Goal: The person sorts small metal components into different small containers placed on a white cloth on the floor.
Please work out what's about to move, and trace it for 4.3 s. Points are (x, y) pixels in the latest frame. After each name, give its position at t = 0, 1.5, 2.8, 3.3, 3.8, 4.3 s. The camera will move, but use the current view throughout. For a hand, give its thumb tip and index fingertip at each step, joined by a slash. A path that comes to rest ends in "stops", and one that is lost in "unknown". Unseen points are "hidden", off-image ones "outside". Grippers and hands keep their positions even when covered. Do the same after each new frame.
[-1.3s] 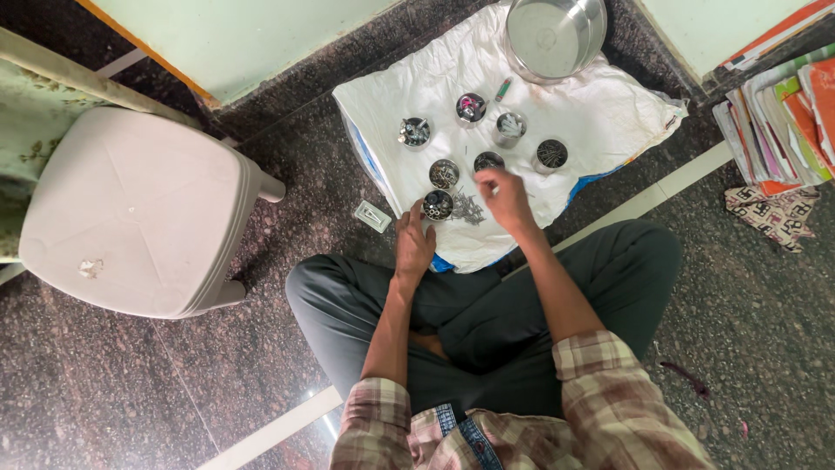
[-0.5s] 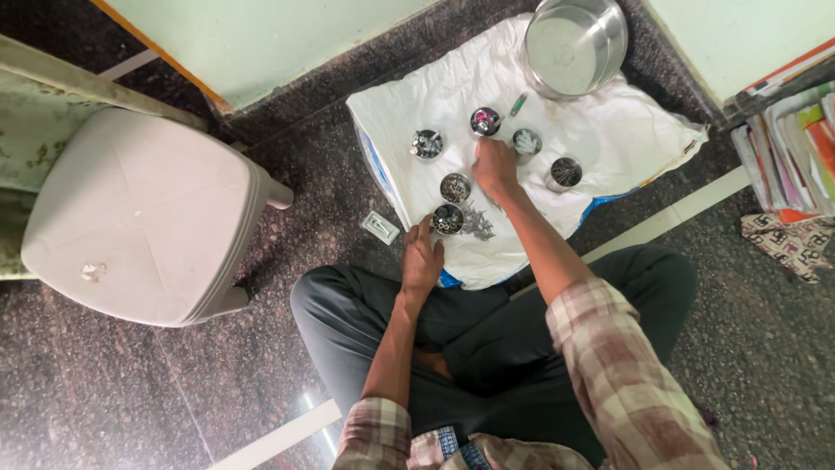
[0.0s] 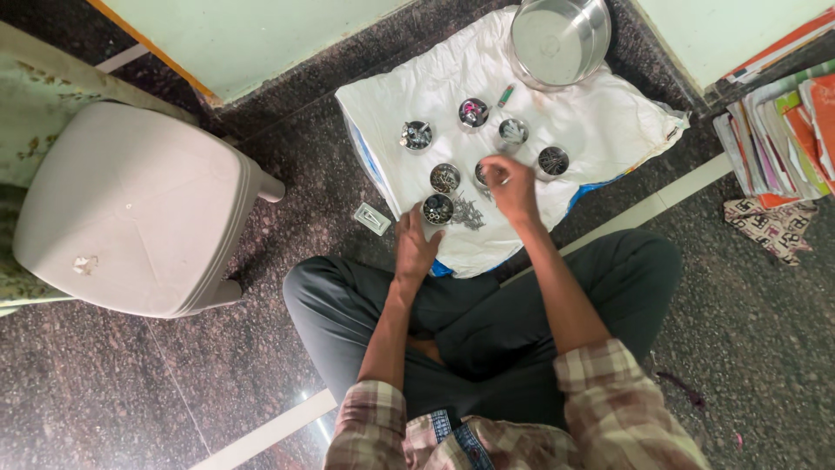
small steel cup of grey nails: (485, 175) (485, 175) (450, 182) (436, 203) (436, 207) (441, 208)
small steel cup of nuts and washers: (437, 209) (435, 205) (417, 170) stops
left hand: (439, 232)/(420, 201) (431, 225)/(415, 196) (430, 212)/(408, 187) (446, 222)/(419, 190) (446, 222)/(424, 190) (449, 225)/(429, 191)
right hand: (489, 169)/(488, 162) (467, 212)/(466, 209) (469, 198)/(460, 189) (456, 197)/(449, 184) (474, 214)/(476, 210) (463, 198)/(460, 191)

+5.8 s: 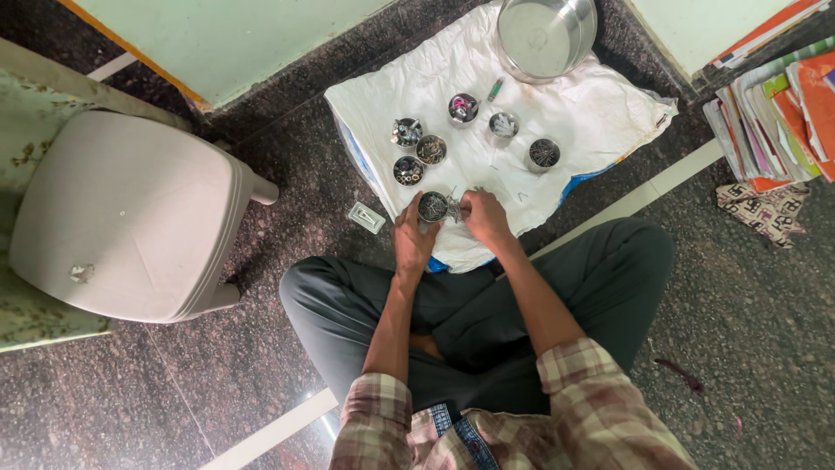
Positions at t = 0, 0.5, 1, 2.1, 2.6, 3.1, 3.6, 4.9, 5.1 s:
right hand: (463, 214)/(463, 208) (454, 196)/(453, 188) (429, 210)/(430, 204) (438, 227)/(434, 221) (437, 225)/(433, 218) (445, 229)/(440, 208) (438, 229)/(435, 220) (461, 215)/(462, 205) (465, 205)/(466, 201)

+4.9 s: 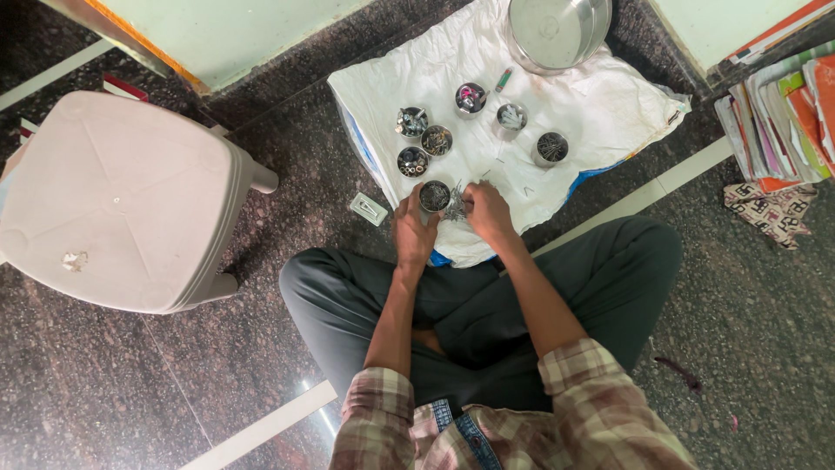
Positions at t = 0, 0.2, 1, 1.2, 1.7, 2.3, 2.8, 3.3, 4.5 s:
right hand: (467, 207)/(469, 197) (472, 197)/(472, 193) (520, 190)/(524, 181) (504, 192)/(507, 187) (488, 179)/(482, 167) (496, 183)/(492, 167) (484, 190)/(487, 176) (471, 195)/(476, 185) (462, 201)/(469, 190)

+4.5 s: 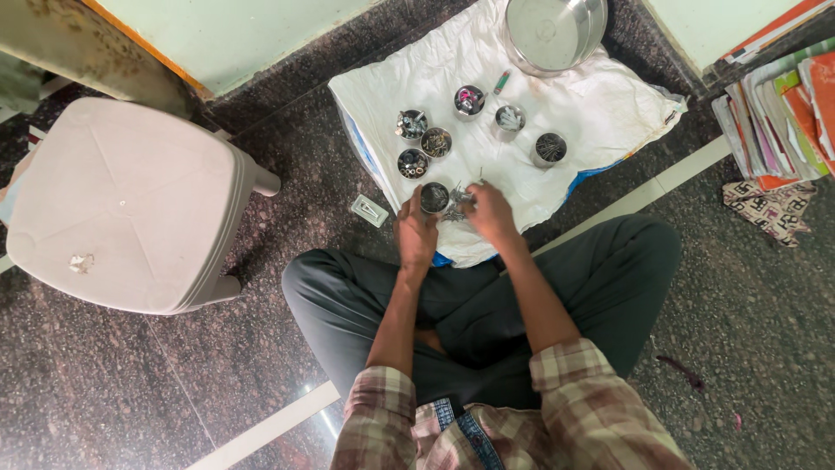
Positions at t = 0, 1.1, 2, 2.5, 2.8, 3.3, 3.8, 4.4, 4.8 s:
right hand: (464, 203)/(470, 192) (468, 201)/(469, 193) (463, 191)/(458, 183) (467, 204)/(472, 194) (468, 194)/(473, 180) (451, 190)/(452, 172) (463, 197)/(463, 188) (458, 185)/(458, 176) (467, 201)/(469, 191)

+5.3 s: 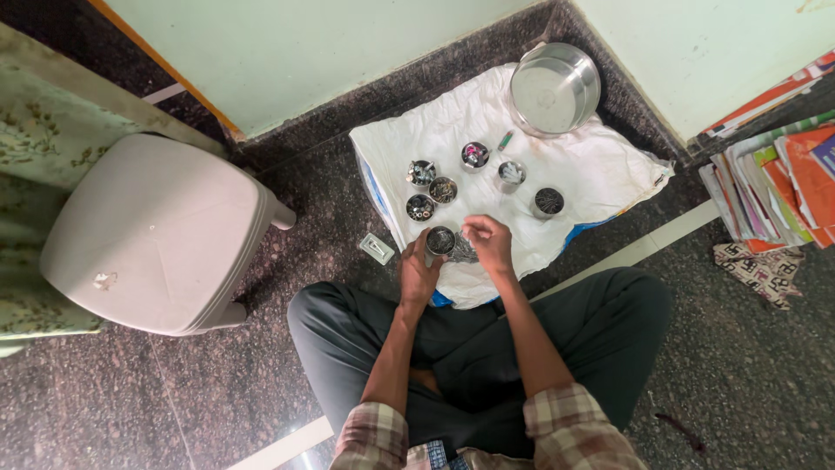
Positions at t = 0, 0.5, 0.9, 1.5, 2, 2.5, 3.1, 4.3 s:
right hand: (467, 227)/(465, 220) (462, 254)/(466, 242) (466, 232)/(464, 225) (470, 247)/(469, 241) (489, 228)/(489, 222) (468, 246)/(472, 239) (465, 232)/(462, 225) (469, 252)/(468, 244)

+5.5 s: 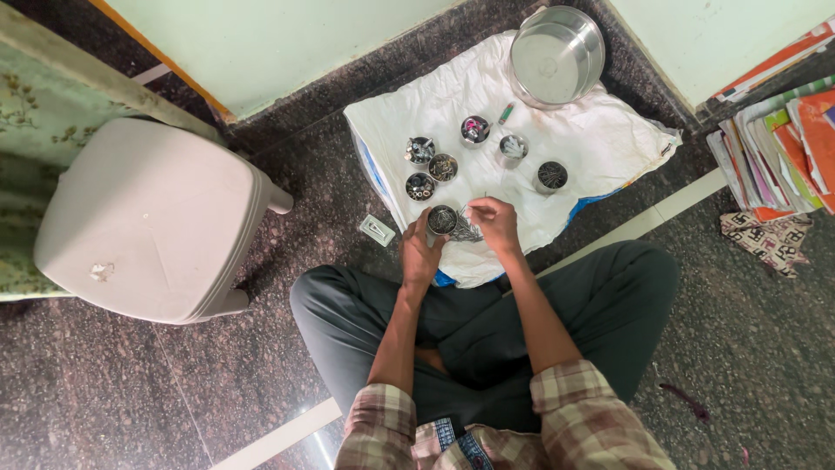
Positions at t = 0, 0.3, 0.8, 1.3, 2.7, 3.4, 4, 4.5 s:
right hand: (468, 212)/(469, 205) (471, 217)/(470, 208) (463, 213)/(463, 205) (467, 227)/(466, 218) (470, 224)/(469, 216) (465, 207)/(466, 200) (462, 228)/(465, 216) (468, 206)/(469, 195)

